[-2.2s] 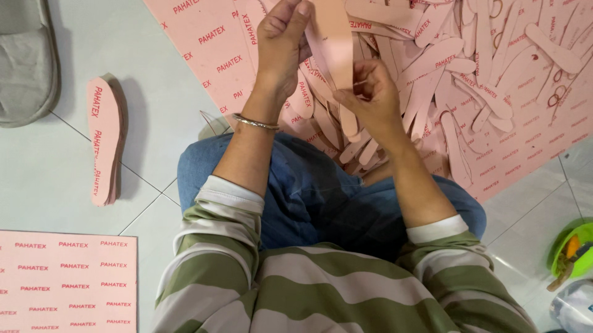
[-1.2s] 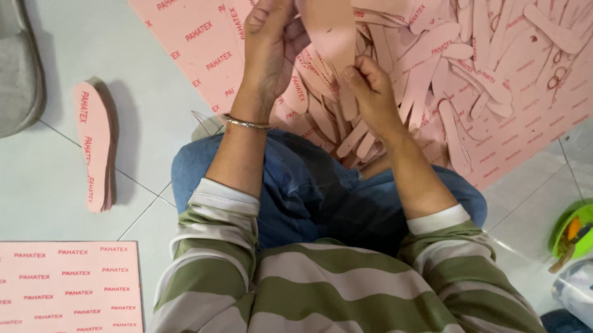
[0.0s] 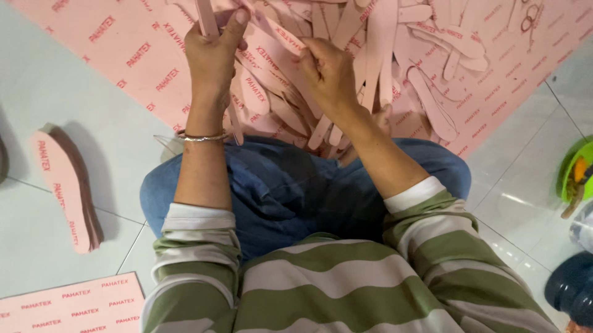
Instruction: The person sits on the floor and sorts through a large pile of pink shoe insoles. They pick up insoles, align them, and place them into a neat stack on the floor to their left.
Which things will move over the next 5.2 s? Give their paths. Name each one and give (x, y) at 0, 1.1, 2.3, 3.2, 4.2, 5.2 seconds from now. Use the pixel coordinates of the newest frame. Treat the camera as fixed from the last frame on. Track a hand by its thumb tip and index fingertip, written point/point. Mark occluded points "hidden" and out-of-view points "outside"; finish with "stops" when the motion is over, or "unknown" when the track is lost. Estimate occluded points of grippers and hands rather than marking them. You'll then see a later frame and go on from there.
bundle of pink insoles: (213, 42) (207, 43) (158, 31) (219, 32) (182, 30) (188, 33)
left hand: (240, 14)/(236, 17) (238, 25)/(221, 13) outside/(157, 4) (250, 19)/(237, 13) (203, 3)/(187, 35) (211, 6)/(204, 29)
right hand: (302, 55)/(294, 49) (313, 76)/(304, 29) (331, 52)/(340, 21) (289, 59)/(305, 30) (308, 41)/(311, 22) (329, 39)/(334, 32)

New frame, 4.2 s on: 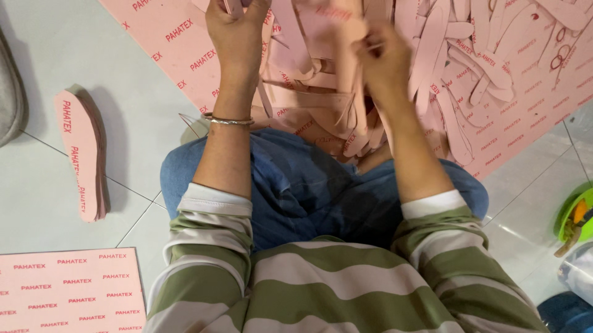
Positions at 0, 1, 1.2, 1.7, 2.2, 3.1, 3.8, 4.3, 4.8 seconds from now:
bundle of pink insoles: (237, 13) (243, 17) (248, 17) (262, 22) (266, 21) (269, 20) (286, 27) (299, 34) (300, 41)
pink insole: (288, 20) (290, 27) (293, 27) (302, 31) (304, 29) (311, 30) (331, 30) (335, 39) (355, 50)
pink insole: hidden (368, 24) (403, 31) (427, 32) (402, 53) (393, 56) (372, 54) (354, 49) (361, 52)
left hand: outside/(242, 18) outside/(259, 15) (277, 1)/(267, 18) (290, 14)/(281, 12) (294, 18)/(286, 13) (301, 17)/(293, 10) (323, 29)/(314, 16) (333, 43)/(328, 31) outside/(342, 28)
right hand: (355, 44)/(362, 26) (373, 45)/(380, 39) (410, 19)/(407, 17) (439, 19)/(429, 8) (416, 32)/(402, 17) (408, 25)/(368, 23) (384, 30)/(360, 24) (361, 32)/(356, 12) (389, 22)/(378, 12)

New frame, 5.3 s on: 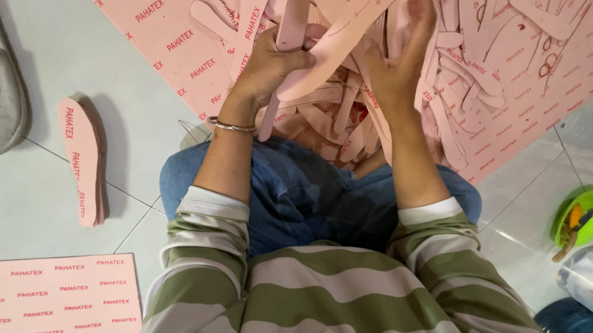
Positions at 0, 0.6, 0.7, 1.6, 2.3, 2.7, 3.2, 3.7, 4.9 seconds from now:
bundle of pink insoles: (290, 39) (283, 33) (283, 32) (288, 35) (290, 36) (296, 37) (294, 38) (292, 41) (230, 29)
pink insole: (334, 44) (332, 36) (331, 38) (325, 45) (313, 55) (319, 43) hidden hidden hidden
pink insole: (339, 42) (339, 26) (338, 28) (331, 47) (333, 54) (328, 46) hidden hidden hidden
left hand: (315, 61)/(322, 35) (293, 17)/(309, 23) (306, 24)/(310, 29) (310, 33)/(315, 27) (302, 34)/(318, 31) (314, 41)/(320, 33) (298, 27)/(311, 21) (308, 33)/(308, 30) (249, 9)/(249, 1)
right hand: (370, 40)/(396, 1) (341, 59)/(338, 58) (338, 65)/(335, 60) (332, 57)/(333, 53) (349, 82)/(335, 73) (324, 73)/(338, 24) (298, 80)/(312, 47) (297, 84)/(302, 56) (329, 67)/(377, 15)

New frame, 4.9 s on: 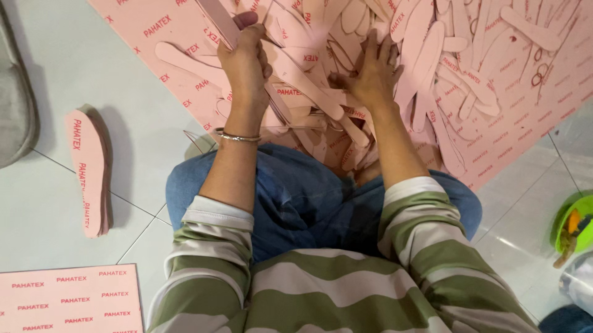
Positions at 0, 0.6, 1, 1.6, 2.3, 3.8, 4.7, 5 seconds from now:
bundle of pink insoles: (236, 44) (238, 40) (237, 40) (246, 40) (245, 34) (298, 50) (316, 47) (315, 44)
loose bunch of pink insoles: (403, 46) (382, 27) (396, 17) (487, 74) (358, 99) hidden hidden hidden
left hand: (255, 26)/(254, 18) (258, 26)/(257, 19) (262, 28)/(262, 19) (281, 39)/(288, 35) (258, 31)/(254, 19) (319, 58)/(318, 45) (321, 67)/(320, 55) (315, 66)/(313, 56)
right hand: (330, 79)/(375, 30) (345, 38)/outside (384, 14)/outside (532, 32)/outside (383, 93)/(399, 67) (372, 66)/(379, 56) (352, 71)/(354, 46) (357, 66)/(354, 44)

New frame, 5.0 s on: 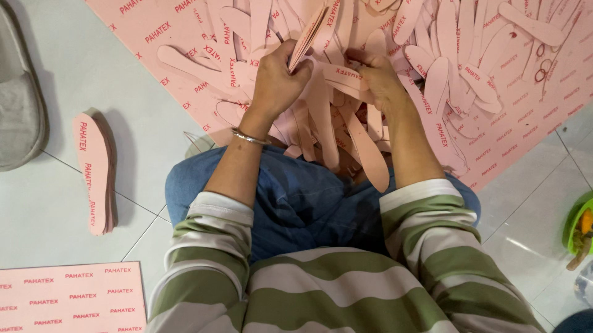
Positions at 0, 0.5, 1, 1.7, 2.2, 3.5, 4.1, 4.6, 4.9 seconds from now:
bundle of pink insoles: (305, 44) (312, 60) (310, 55) (287, 46) (272, 45) (242, 38) (307, 63) (281, 51) (272, 49)
pink insole: (349, 20) (341, 21) (343, 21) (349, 27) (288, 37) (257, 44) (282, 49) (293, 51) (292, 52)
pink insole: hidden hidden hidden hidden hidden (364, 44) (323, 95) (305, 64) (305, 55)
left hand: (306, 66)/(304, 56) (306, 86)/(298, 63) (307, 82)/(298, 68) (312, 56)/(311, 50) (297, 47)/(296, 46) (266, 33)/(264, 30) (328, 83)/(326, 75) (317, 56)/(311, 51) (295, 44)/(302, 40)
right hand: (350, 65)/(346, 44) (338, 55)/(339, 46) (351, 49)/(356, 46) (375, 39)/(381, 33) (348, 41)/(338, 48) (410, 39)/(389, 31) (352, 65)/(338, 62) (345, 46)/(365, 26) (325, 65)/(327, 55)

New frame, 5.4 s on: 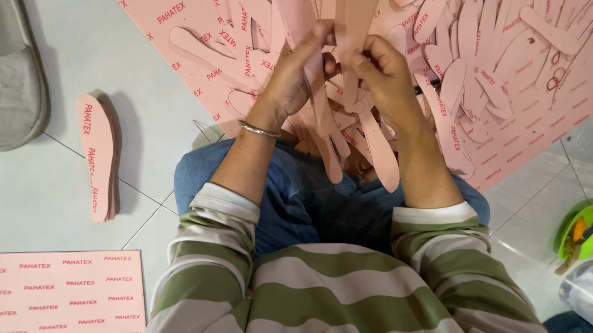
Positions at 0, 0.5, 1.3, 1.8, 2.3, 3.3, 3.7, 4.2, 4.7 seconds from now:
bundle of pink insoles: (306, 44) (303, 42) (316, 43) (306, 37) (309, 45) (245, 20) (212, 19) (214, 21) (216, 23)
pink insole: (347, 37) (340, 38) (327, 41) hidden hidden hidden hidden hidden hidden
pink insole: (356, 37) (344, 40) (331, 41) hidden hidden hidden hidden hidden hidden
loose bunch of pink insoles: hidden hidden hidden hidden hidden (424, 18) (324, 46) hidden hidden
pink insole: hidden hidden hidden hidden hidden hidden (340, 32) (363, 19) (322, 37)
left hand: (319, 32)/(333, 28) (334, 43)/(333, 37) (334, 44)/(341, 34) (319, 32)/(291, 11) (332, 47)/(328, 36) (270, 15)/(271, 10) (239, 12)/(239, 5) (243, 13)/(243, 25) (242, 14)/(242, 26)
right hand: (355, 53)/(348, 48) (341, 72)/(336, 62) (336, 83)/(340, 52) (326, 87)/(340, 49) (321, 89)/(322, 73) (404, 29)/(423, 9) (340, 77)/(350, 60) (363, 46)/(368, 31) (338, 76)/(348, 56)

